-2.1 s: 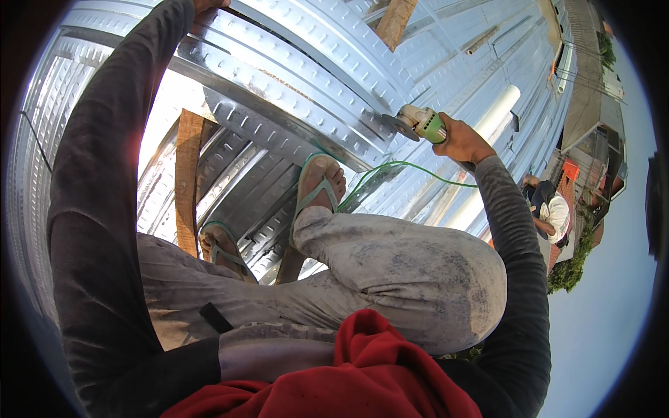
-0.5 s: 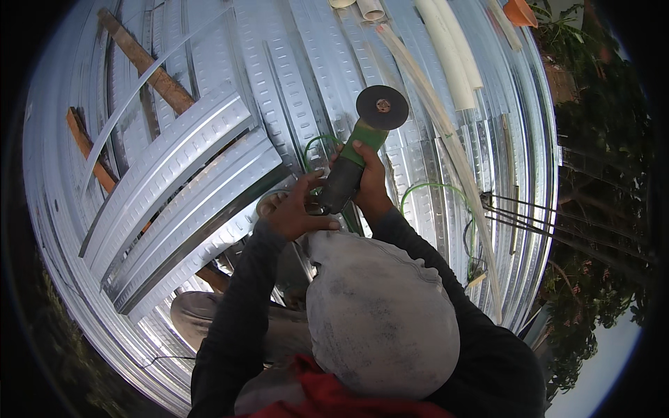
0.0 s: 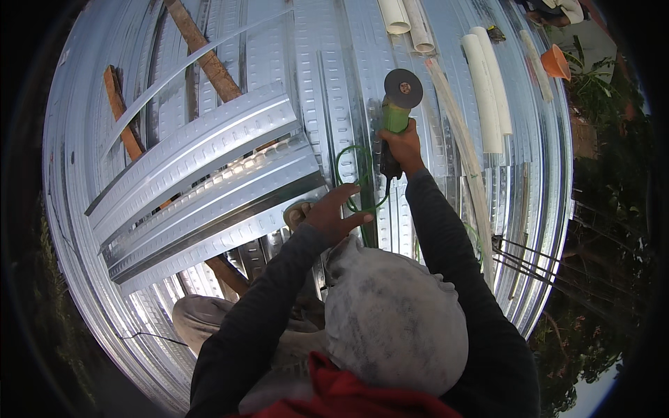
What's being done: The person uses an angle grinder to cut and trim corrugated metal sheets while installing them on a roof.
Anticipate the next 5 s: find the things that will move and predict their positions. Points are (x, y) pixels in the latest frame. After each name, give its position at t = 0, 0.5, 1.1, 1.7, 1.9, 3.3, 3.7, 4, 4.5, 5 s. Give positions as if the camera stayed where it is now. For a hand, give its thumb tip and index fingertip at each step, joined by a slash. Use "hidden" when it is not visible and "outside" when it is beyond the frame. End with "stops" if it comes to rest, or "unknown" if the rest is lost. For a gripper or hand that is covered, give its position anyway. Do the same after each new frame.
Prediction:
green angle grinder: (396, 119) (380, 90) (387, 91) (378, 93) (378, 93) (378, 93) (378, 93) (378, 93) (378, 93) hidden
cut corrugated metal sheet: (214, 210) (214, 210) (214, 210) (209, 222) (210, 225) (54, 225) hidden hidden (566, 0) (588, 39)
left hand: (366, 216)/(353, 184) (202, 282)/(201, 276) (232, 271)/(227, 265) (176, 266)/(190, 259) (182, 264)/(190, 258) unknown
right hand: (381, 131)/(395, 123) (372, 103)/(385, 96) (377, 106)/(399, 104) (380, 140)/(399, 122) (396, 191)/(393, 157) (630, 308)/(622, 329) (620, 315)/(620, 317) (619, 310)/(621, 306) (613, 320)/(613, 320) (587, 357)/(577, 353)

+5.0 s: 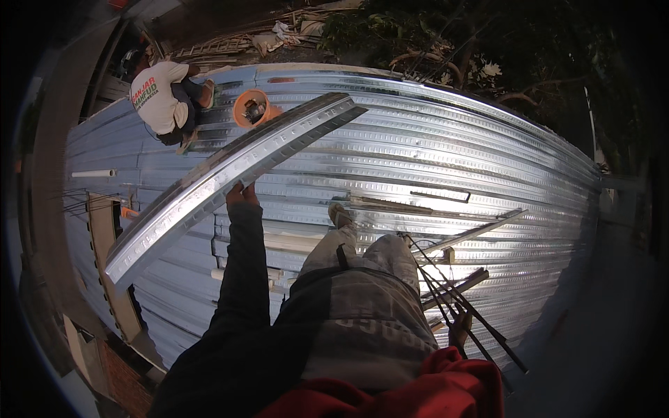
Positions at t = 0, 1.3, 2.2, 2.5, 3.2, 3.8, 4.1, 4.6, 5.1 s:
cut corrugated metal sheet: (223, 175) (278, 74) (329, 73) (321, 72) (333, 67) (329, 70) (327, 72) (329, 72) (339, 76)
left hand: (238, 180)/(233, 173) (292, 83)/(289, 84) (324, 81)/(322, 81) (315, 84)/(314, 84) (333, 79)/(333, 78) (327, 81)/(328, 81) (326, 83)/(326, 84) (320, 86)/(311, 92) (341, 78)/(331, 63)
right hand: (464, 311)/(464, 302) (446, 108)/(450, 107) (359, 69)/(364, 58) (352, 74)/(352, 62) (368, 51)/(376, 48) (362, 54)/(374, 52) (360, 58)/(371, 56) (351, 62)/(361, 58) (352, 97)/(349, 92)

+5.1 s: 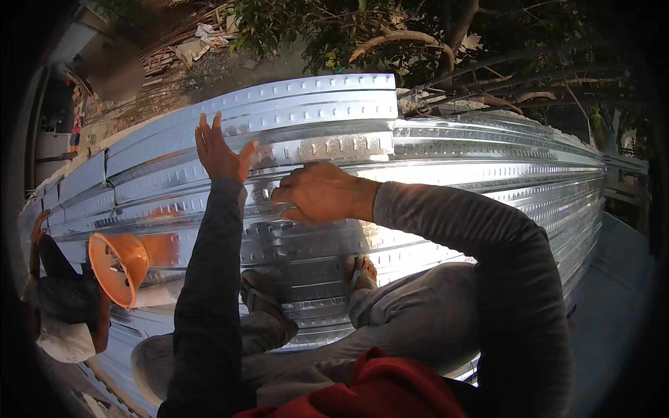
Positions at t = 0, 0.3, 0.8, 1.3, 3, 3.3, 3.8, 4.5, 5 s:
cut corrugated metal sheet: (249, 138) (250, 132) (258, 133) (262, 129) (274, 127) (264, 132) (259, 132) (263, 129) (265, 130)
left hand: (255, 140)/(219, 112) (251, 135)/(244, 84) (267, 97)/(260, 96) (265, 100)/(259, 98) (283, 85)/(274, 95) (285, 89)/(274, 97) (279, 138)/(278, 83) (281, 137)/(290, 86) (274, 140)/(281, 86)
right hand: (291, 218)/(281, 198) (383, 154)/(396, 141) (377, 149)/(392, 137) (338, 144)/(348, 110) (389, 148)/(421, 141) (389, 150)/(425, 136) (374, 157)/(401, 132) (361, 145)/(377, 103) (361, 130)/(371, 101)

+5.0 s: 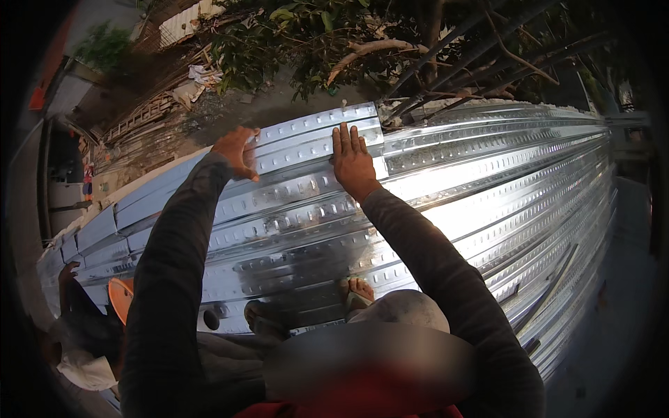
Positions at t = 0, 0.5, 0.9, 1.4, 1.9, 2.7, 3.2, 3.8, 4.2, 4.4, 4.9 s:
cut corrugated metal sheet: (247, 172) (244, 174) (257, 173) (256, 171) (263, 167) (268, 162) (254, 167) (247, 167) (247, 175) (246, 182) (222, 208)
left hand: (256, 180)/(256, 129) (299, 181)/(301, 145) (286, 155)/(282, 134) (273, 124)/(265, 133) (272, 122)/(262, 132) (278, 123)/(268, 134) (277, 128)/(270, 134) (306, 173)/(295, 130) (311, 170)/(299, 139) (316, 178)/(307, 147) (316, 204)/(301, 179)
right hand: (337, 157)/(339, 128) (331, 161)/(345, 126) (331, 155)/(339, 130) (321, 159)/(326, 136) (327, 158)/(329, 135) (337, 159)/(336, 133) (329, 161)/(342, 126) (336, 160)/(347, 120) (340, 159)/(347, 131) (326, 189)/(335, 157) (329, 193)/(347, 167)

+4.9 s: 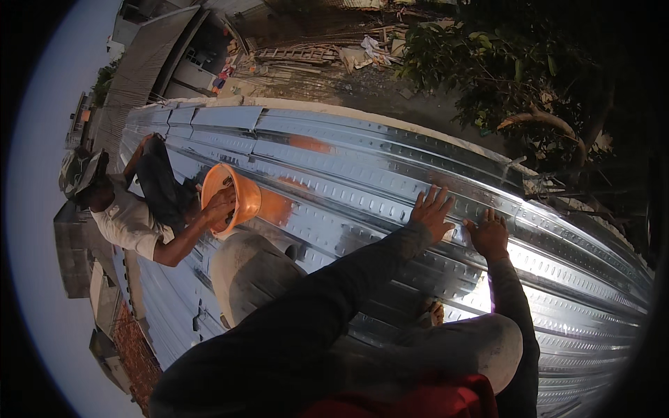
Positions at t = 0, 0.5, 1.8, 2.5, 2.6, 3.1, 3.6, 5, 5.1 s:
left hand: (451, 224)/(451, 196) (411, 203)/(395, 185) unknown
right hand: (466, 222)/(489, 210) (511, 331)/(515, 285) unknown

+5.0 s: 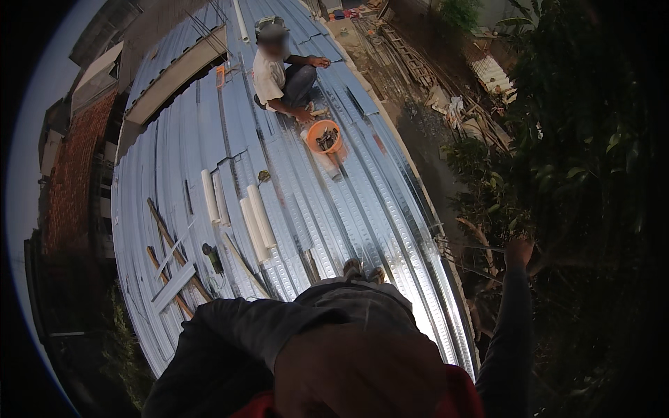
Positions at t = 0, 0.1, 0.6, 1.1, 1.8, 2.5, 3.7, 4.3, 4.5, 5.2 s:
left hand: outside (393, 373)/(417, 351) (272, 320)/(278, 313) (264, 311)/(273, 307) (329, 227)/(344, 227) (371, 236)/(386, 243) (395, 390)/(401, 388) (436, 368)/(442, 360) (443, 368)/(447, 358) outside
right hand: (513, 246)/(514, 249) (517, 247)/(519, 251) (513, 246)/(515, 251) (512, 246)/(517, 248) (369, 336)/(368, 343) (353, 327)/(346, 329) (324, 385)/(321, 381) (313, 342)/(310, 335) (335, 380)/(330, 375) (346, 401)/(345, 398)

